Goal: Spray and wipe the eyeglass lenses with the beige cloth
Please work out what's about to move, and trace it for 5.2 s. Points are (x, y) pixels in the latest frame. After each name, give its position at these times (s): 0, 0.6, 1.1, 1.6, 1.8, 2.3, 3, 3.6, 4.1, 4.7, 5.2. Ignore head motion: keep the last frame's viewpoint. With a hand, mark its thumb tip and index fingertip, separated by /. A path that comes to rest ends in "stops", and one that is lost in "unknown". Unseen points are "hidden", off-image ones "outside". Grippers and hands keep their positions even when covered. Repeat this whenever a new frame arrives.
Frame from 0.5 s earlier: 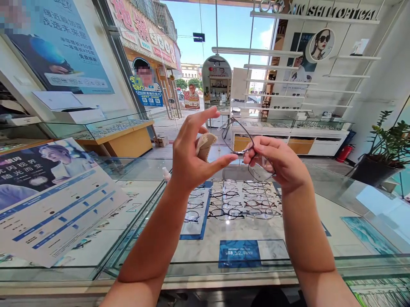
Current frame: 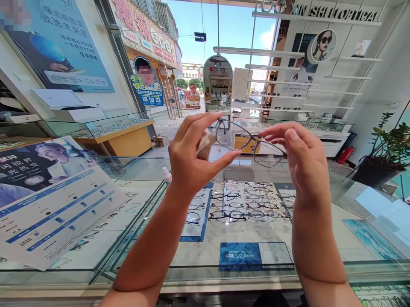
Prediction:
beige cleaning cloth: (206, 145) (181, 140) (186, 137) (188, 136) (188, 137) (189, 136) (191, 135) (189, 136) (197, 136) (192, 139) (192, 138)
gray-framed eyeglasses: (251, 142) (227, 118) (229, 121) (232, 121) (230, 121) (232, 122) (232, 121) (230, 121) (233, 122) (230, 121) (228, 121)
left hand: (242, 154)/(224, 118) (219, 136)/(187, 103) (220, 134)/(197, 109) (223, 134)/(200, 110) (224, 134)/(199, 105) (223, 133)/(201, 110) (224, 136)/(201, 110) (223, 136)/(198, 109) (224, 134)/(205, 109) (223, 134)/(191, 107) (221, 134)/(191, 105)
right hand: (284, 131)/(266, 135) (253, 142)/(270, 113) (252, 139)/(262, 116) (255, 138)/(265, 118) (253, 141)/(262, 121) (253, 139)/(264, 121) (253, 139)/(265, 118) (252, 139)/(262, 118) (250, 144)/(269, 114) (249, 138)/(262, 113) (256, 138)/(265, 112)

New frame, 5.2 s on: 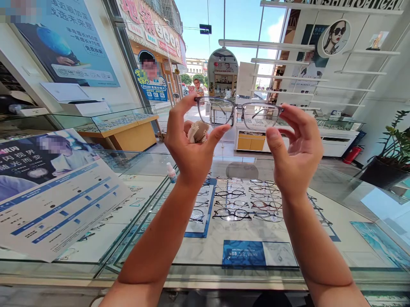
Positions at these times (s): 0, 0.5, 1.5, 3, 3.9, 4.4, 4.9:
beige cleaning cloth: (198, 131) (207, 137) (209, 135) (232, 174) (238, 160) (243, 178) (266, 201)
gray-framed eyeglasses: (239, 113) (244, 120) (247, 118) (256, 123) (296, 188) (297, 191) (297, 191)
left hand: (230, 127)/(197, 94) (238, 132)/(207, 102) (242, 133)/(214, 104) (253, 127)/(257, 147) (255, 169)/(242, 168) (255, 186)/(239, 189) (272, 211)/(264, 208)
right hand: (270, 132)/(281, 102) (285, 122)/(277, 108) (288, 120)/(283, 115) (264, 140)/(260, 139) (300, 187)/(298, 191) (299, 181)/(309, 188) (263, 256)/(282, 269)

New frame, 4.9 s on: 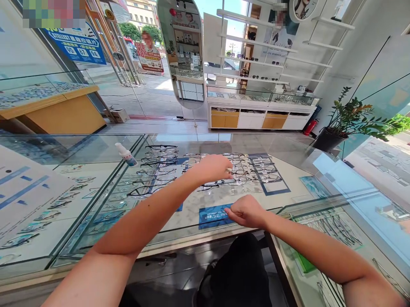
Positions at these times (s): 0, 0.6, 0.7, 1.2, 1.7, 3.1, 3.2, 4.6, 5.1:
beige cleaning cloth: (229, 171) (237, 180) (237, 179) (186, 151) (186, 166) (188, 158) (188, 158) (184, 161) (186, 152)
thin round-rimmed eyeglasses: hidden (227, 165) (228, 164) (202, 146) (199, 145) (203, 148) (203, 148) (194, 146) (201, 144)
left hand: (233, 178)/(227, 177) (237, 184)/(235, 184) (237, 184)/(235, 185) (202, 147)/(198, 151) (198, 145)/(197, 149) (202, 149)/(201, 152) (202, 149)/(200, 152) (192, 140)/(188, 144) (199, 147)/(197, 149)
right hand: (226, 213)/(241, 218) (226, 221)/(242, 216) (226, 224)/(242, 217) (212, 196)/(232, 197) (212, 153)/(222, 146) (205, 153)/(220, 150) (204, 153)/(220, 150) (217, 148)/(228, 147) (214, 145)/(224, 144)

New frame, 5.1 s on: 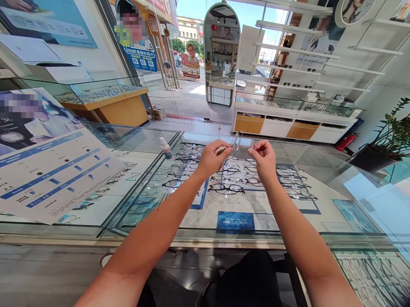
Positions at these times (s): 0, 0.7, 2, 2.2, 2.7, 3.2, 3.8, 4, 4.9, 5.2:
beige cleaning cloth: (220, 152) (223, 163) (217, 153) (216, 153) (224, 155) (223, 157) (194, 153) (188, 153) (193, 144) (209, 149)
thin round-rimmed eyeglasses: (236, 147) (242, 158) (228, 144) (228, 144) (240, 151) (239, 150) (244, 147) (245, 147) (254, 142) (252, 143)
small white spray bottle: (165, 148) (165, 148) (165, 148) (165, 148) (165, 148) (165, 148) (165, 148) (165, 148) (197, 136) (220, 139)
left hand: (233, 149)/(230, 151) (238, 158)/(234, 161) (230, 143)/(226, 146) (230, 142)/(226, 146) (240, 154)/(236, 155) (238, 151)/(235, 153) (178, 127)/(162, 133) (171, 131)/(158, 138) (202, 124)/(200, 127) (221, 133)/(222, 135)
right hand: (249, 149)/(258, 149) (246, 157)/(259, 152) (244, 158)/(247, 152) (244, 160)/(246, 154) (243, 160)/(246, 157) (231, 161)/(233, 154) (235, 156)/(235, 146) (235, 156)/(235, 147) (248, 148)/(244, 144) (249, 148)/(242, 147)

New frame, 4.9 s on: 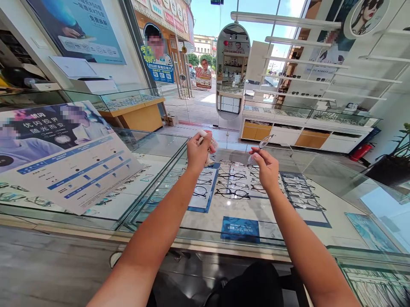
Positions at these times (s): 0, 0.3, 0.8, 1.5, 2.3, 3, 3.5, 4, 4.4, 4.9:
beige cleaning cloth: (204, 149) (218, 154) (225, 166) (224, 163) hidden hidden hidden (207, 159) (231, 166) (236, 166)
thin round-rimmed eyeglasses: (261, 148) (258, 150) (257, 148) (246, 155) (250, 154) (254, 152) (253, 153) (254, 152) (250, 153) (254, 152)
small white spray bottle: (208, 142) (229, 145) (226, 151) (226, 153) (237, 162) (180, 137) (180, 149) stops
left hand: (213, 131)/(211, 134) (230, 140)/(230, 141) (218, 129)/(225, 142) (229, 139)/(227, 156) (242, 162)/(232, 168) (185, 141)/(181, 140) (189, 153)/(181, 151) (205, 138)/(206, 132) (233, 149)/(238, 143) (232, 149)/(241, 145)
right hand: (255, 155)/(250, 151) (255, 154)/(249, 153) (257, 152)/(248, 150) (248, 157)/(236, 160) (251, 153)/(241, 154) (257, 151)/(248, 150) (257, 151)/(248, 151) (258, 151)/(247, 150) (254, 154)/(243, 155) (258, 152)/(247, 153)

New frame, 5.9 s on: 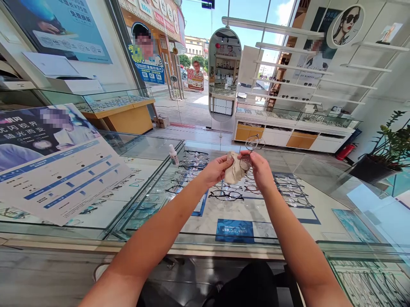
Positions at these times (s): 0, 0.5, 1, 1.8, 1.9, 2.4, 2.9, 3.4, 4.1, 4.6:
left hand: (235, 159)/(238, 158) (239, 158)/(240, 158) (242, 164)/(239, 161) (245, 167)/(244, 170) (246, 167)/(243, 171) (246, 166)/(242, 168) (243, 161)/(242, 169) (241, 166)/(241, 173) (240, 162)/(239, 169) (248, 173)/(245, 168)
right hand: (250, 153)/(242, 154) (244, 156)/(235, 156) (245, 156)/(235, 154) (246, 155)/(238, 153) (246, 155)/(237, 153) (246, 154)/(233, 152) (246, 155)/(231, 158) (247, 155)/(238, 156) (242, 157)/(231, 157) (249, 153)/(239, 154)

